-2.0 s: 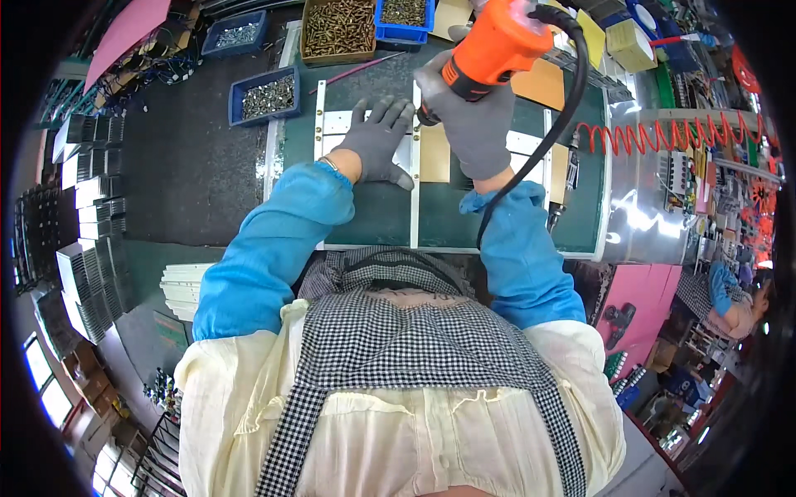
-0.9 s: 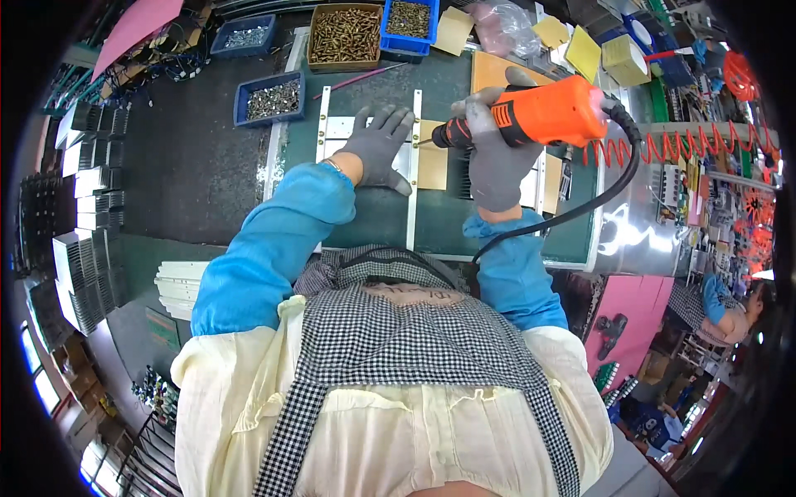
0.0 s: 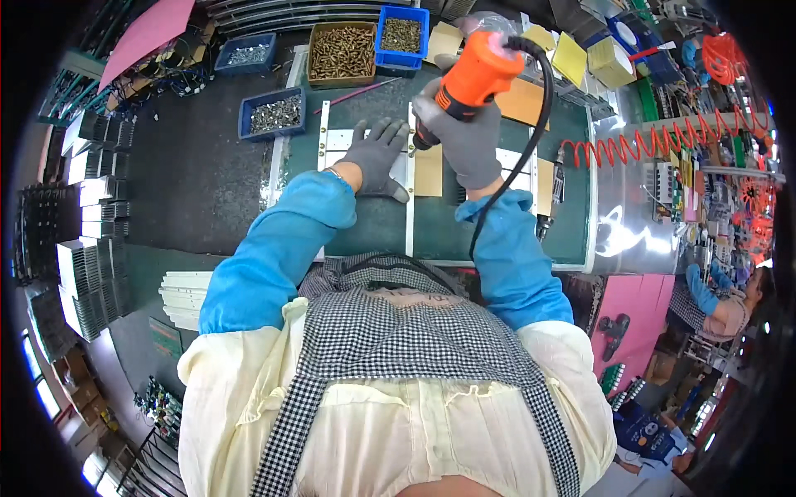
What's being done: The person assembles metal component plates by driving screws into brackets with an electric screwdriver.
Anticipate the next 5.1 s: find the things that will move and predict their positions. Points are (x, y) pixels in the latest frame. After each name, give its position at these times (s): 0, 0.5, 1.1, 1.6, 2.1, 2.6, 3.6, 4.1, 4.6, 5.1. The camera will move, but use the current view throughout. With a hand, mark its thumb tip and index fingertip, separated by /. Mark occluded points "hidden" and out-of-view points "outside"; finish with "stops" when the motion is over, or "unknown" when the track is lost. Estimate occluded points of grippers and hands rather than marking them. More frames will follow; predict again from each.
orange electric screwdriver: (465, 84) (499, 92) (488, 80) (461, 55) (509, 138) (504, 162) (524, 151) (461, 104) (381, 76) (376, 79)
right hand: (423, 107)/(440, 72) (449, 86)/(467, 78) (437, 82)/(455, 62) (414, 71)/(432, 48) (455, 141)/(479, 98) (450, 164)/(480, 123) (458, 162)/(480, 100) (410, 99)/(442, 56) (334, 84)/(363, 44) (328, 90)/(354, 51)

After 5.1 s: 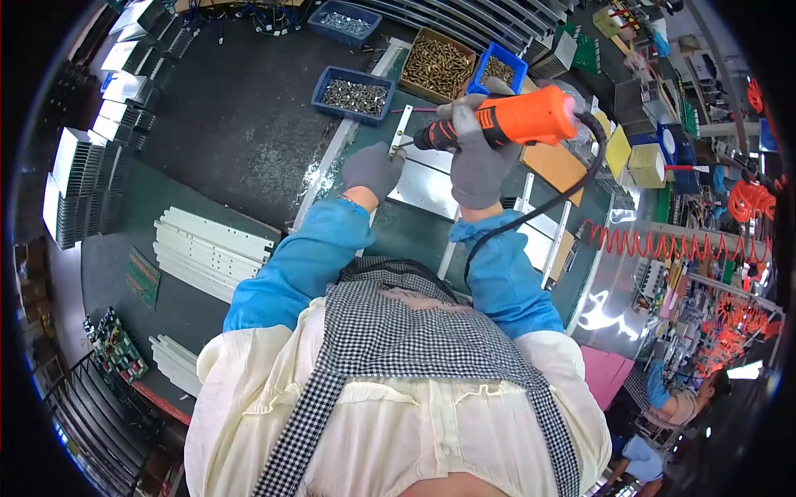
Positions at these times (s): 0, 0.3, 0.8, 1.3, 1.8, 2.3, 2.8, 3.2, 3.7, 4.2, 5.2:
orange electric screwdriver: (500, 123) (488, 123) (495, 119) (455, 71) (474, 102) (440, 90) (447, 85) (496, 92) (476, 93) (455, 59) (475, 154)
left hand: (402, 153)/(383, 159) (402, 153)/(383, 159) (402, 153)/(383, 159) (402, 152)/(384, 158) (403, 154)/(385, 158) (402, 155)/(384, 156) (404, 154)/(385, 157) (407, 148)/(385, 160) (406, 140)/(384, 160) (402, 183)/(382, 168) (392, 192)/(377, 167)
right hand: (457, 110)/(488, 86) (448, 111)/(482, 85) (455, 105)/(484, 82) (402, 93)/(423, 57) (423, 109)/(449, 71) (388, 111)/(414, 72) (395, 105)/(418, 68) (443, 90)/(478, 57) (425, 92)/(452, 60) (409, 69)/(430, 42) (428, 151)/(454, 113)

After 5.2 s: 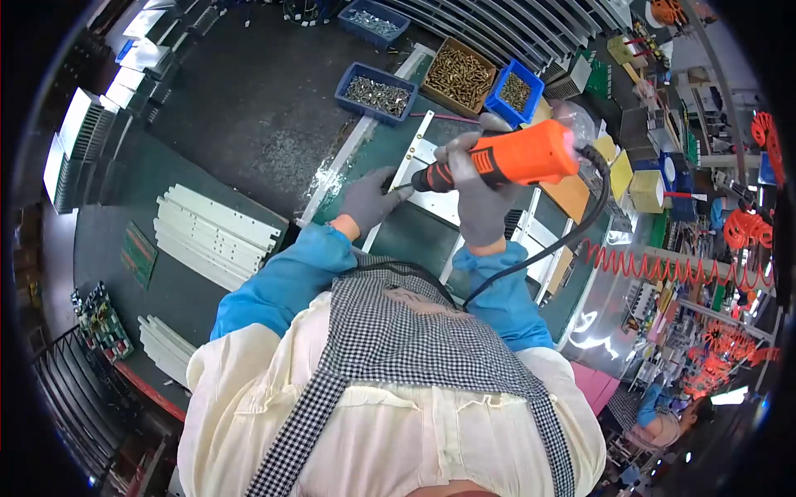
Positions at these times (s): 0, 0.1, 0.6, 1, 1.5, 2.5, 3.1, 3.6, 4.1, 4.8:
orange electric screwdriver: (498, 162) (491, 168) (420, 135) (604, 279) (615, 389) (624, 428) (605, 442) (582, 473) (598, 455) (638, 372)
left hand: (404, 193)/(390, 167) (404, 196)/(391, 173) (373, 177)/(368, 156) (394, 188)/(385, 167) (392, 181)/(360, 154) (450, 80)/(447, 68) (436, 83)/(437, 63) (433, 50)/(427, 47) (443, 29)/(448, 34) (568, 289)/(563, 297)
right hand: (453, 154)/(480, 121) (431, 166)/(454, 132) (387, 159)/(421, 116) (565, 267)/(589, 235) (640, 358)/(646, 351) (627, 441)/(637, 425) (608, 442)/(616, 441) (588, 470)/(592, 475) (604, 455)/(610, 456) (644, 371)/(652, 353)

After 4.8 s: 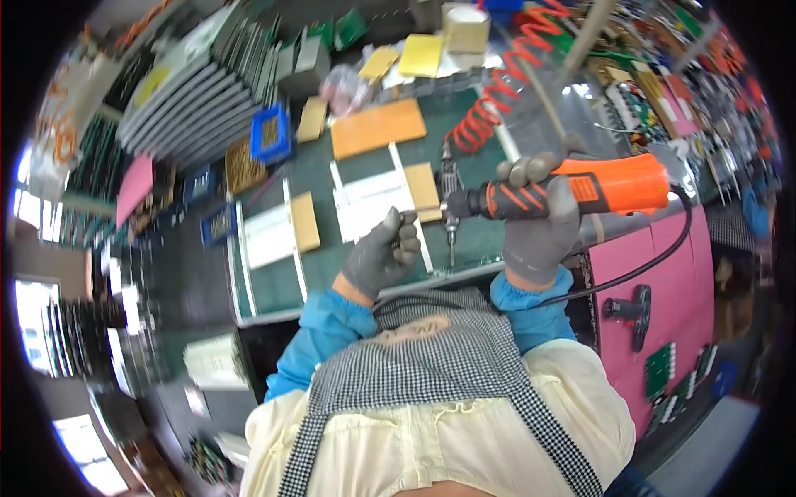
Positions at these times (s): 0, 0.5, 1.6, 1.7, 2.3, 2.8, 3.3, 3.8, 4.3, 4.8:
orange electric screwdriver: (562, 194) (532, 166) (463, 101) (463, 90) (399, 85) (377, 93) (340, 110) (314, 118) (302, 129) (323, 129)
brass screw: hidden (401, 221) (325, 206) (332, 185) (314, 185) (313, 184) (305, 190) (300, 191) hidden hidden
left hand: (388, 210)/(405, 219) (379, 216)/(396, 220) (334, 240)/(356, 238) (331, 253)/(346, 253) (378, 246)/(389, 251) (362, 259)/(371, 260) (362, 259)/(367, 250) (363, 259)/(365, 246) (358, 267)/(364, 255) (341, 291)/(339, 282)
right hand: (564, 182)/(558, 144) (518, 157)/(517, 121) (444, 120)/(430, 108) (445, 98)/(436, 83) (375, 91)/(376, 72) (343, 105)/(367, 63) (312, 135)/(319, 120) (290, 149)/(300, 134) (288, 175)/(293, 150) (293, 173)/(305, 165)

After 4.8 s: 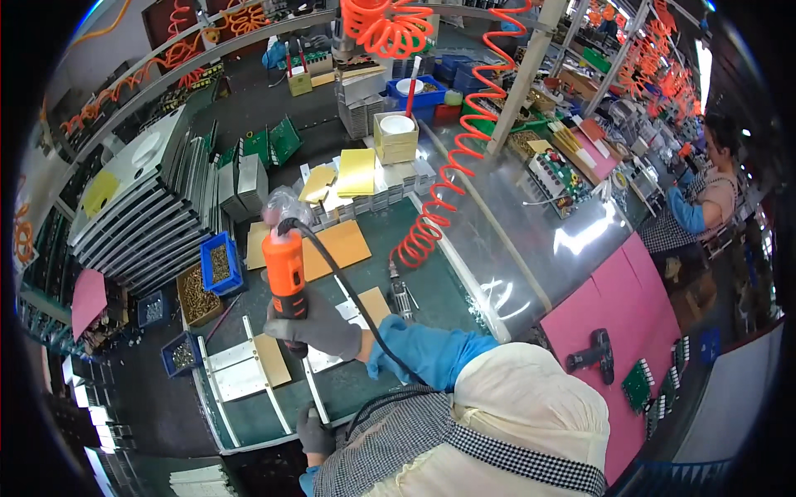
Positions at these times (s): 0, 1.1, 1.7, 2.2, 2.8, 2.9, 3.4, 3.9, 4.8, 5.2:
orange electric screwdriver: (287, 283) (319, 296) (333, 287) (322, 271) (307, 301) (304, 308) (298, 318) (290, 326) (310, 304) (325, 284)
brass screw: hidden hidden (317, 389) (297, 346) (312, 364) stops
brass screw: hidden hidden hidden hidden hidden hidden hidden hidden (308, 393) (289, 386)
left hand: (318, 413)/(313, 405) (313, 404)/(315, 394) (311, 399)/(308, 387) (312, 396)/(317, 394) (330, 385)/(334, 384) (333, 384)/(338, 385) (338, 382)/(345, 387) (314, 391)/(319, 385) (327, 394)/(319, 377) (318, 390)/(304, 376)
right hand: (267, 330)/(276, 319) (299, 327)/(295, 286) (309, 296)/(316, 272) (293, 295)/(297, 276) (285, 329)/(283, 307) (284, 338)/(280, 299) (285, 363)/(270, 313) (283, 374)/(264, 342) (291, 323)/(287, 283) (300, 300)/(305, 262)

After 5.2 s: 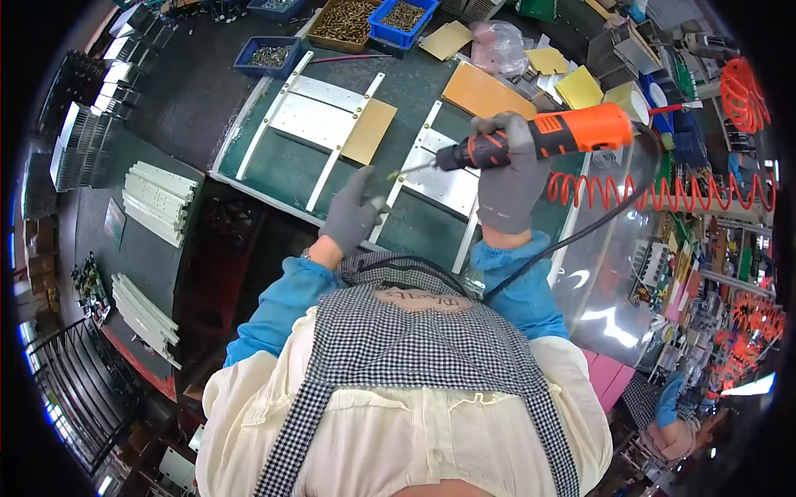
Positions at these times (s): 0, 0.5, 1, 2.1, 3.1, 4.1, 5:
orange electric screwdriver: (537, 138) (522, 112) (514, 107) (539, 99) (529, 135) (536, 114) (590, 139)
brass screw: (393, 175) (416, 142) (417, 140) (420, 142) (420, 142) (420, 142) hidden
brass screw: hidden hidden hidden hidden (397, 185) (427, 137) hidden
left hand: (376, 199)/(376, 174) (397, 205)/(392, 198) (396, 205)/(395, 200) (359, 199)/(365, 182) (389, 196)/(392, 189) (405, 199)/(389, 171) (430, 173)/(418, 163)
right hand: (511, 123)/(532, 102) (470, 103)/(488, 97) (458, 99)/(474, 95) (476, 98)/(490, 74) (506, 127)/(496, 117) (496, 99)/(520, 87) (562, 120)/(586, 100)

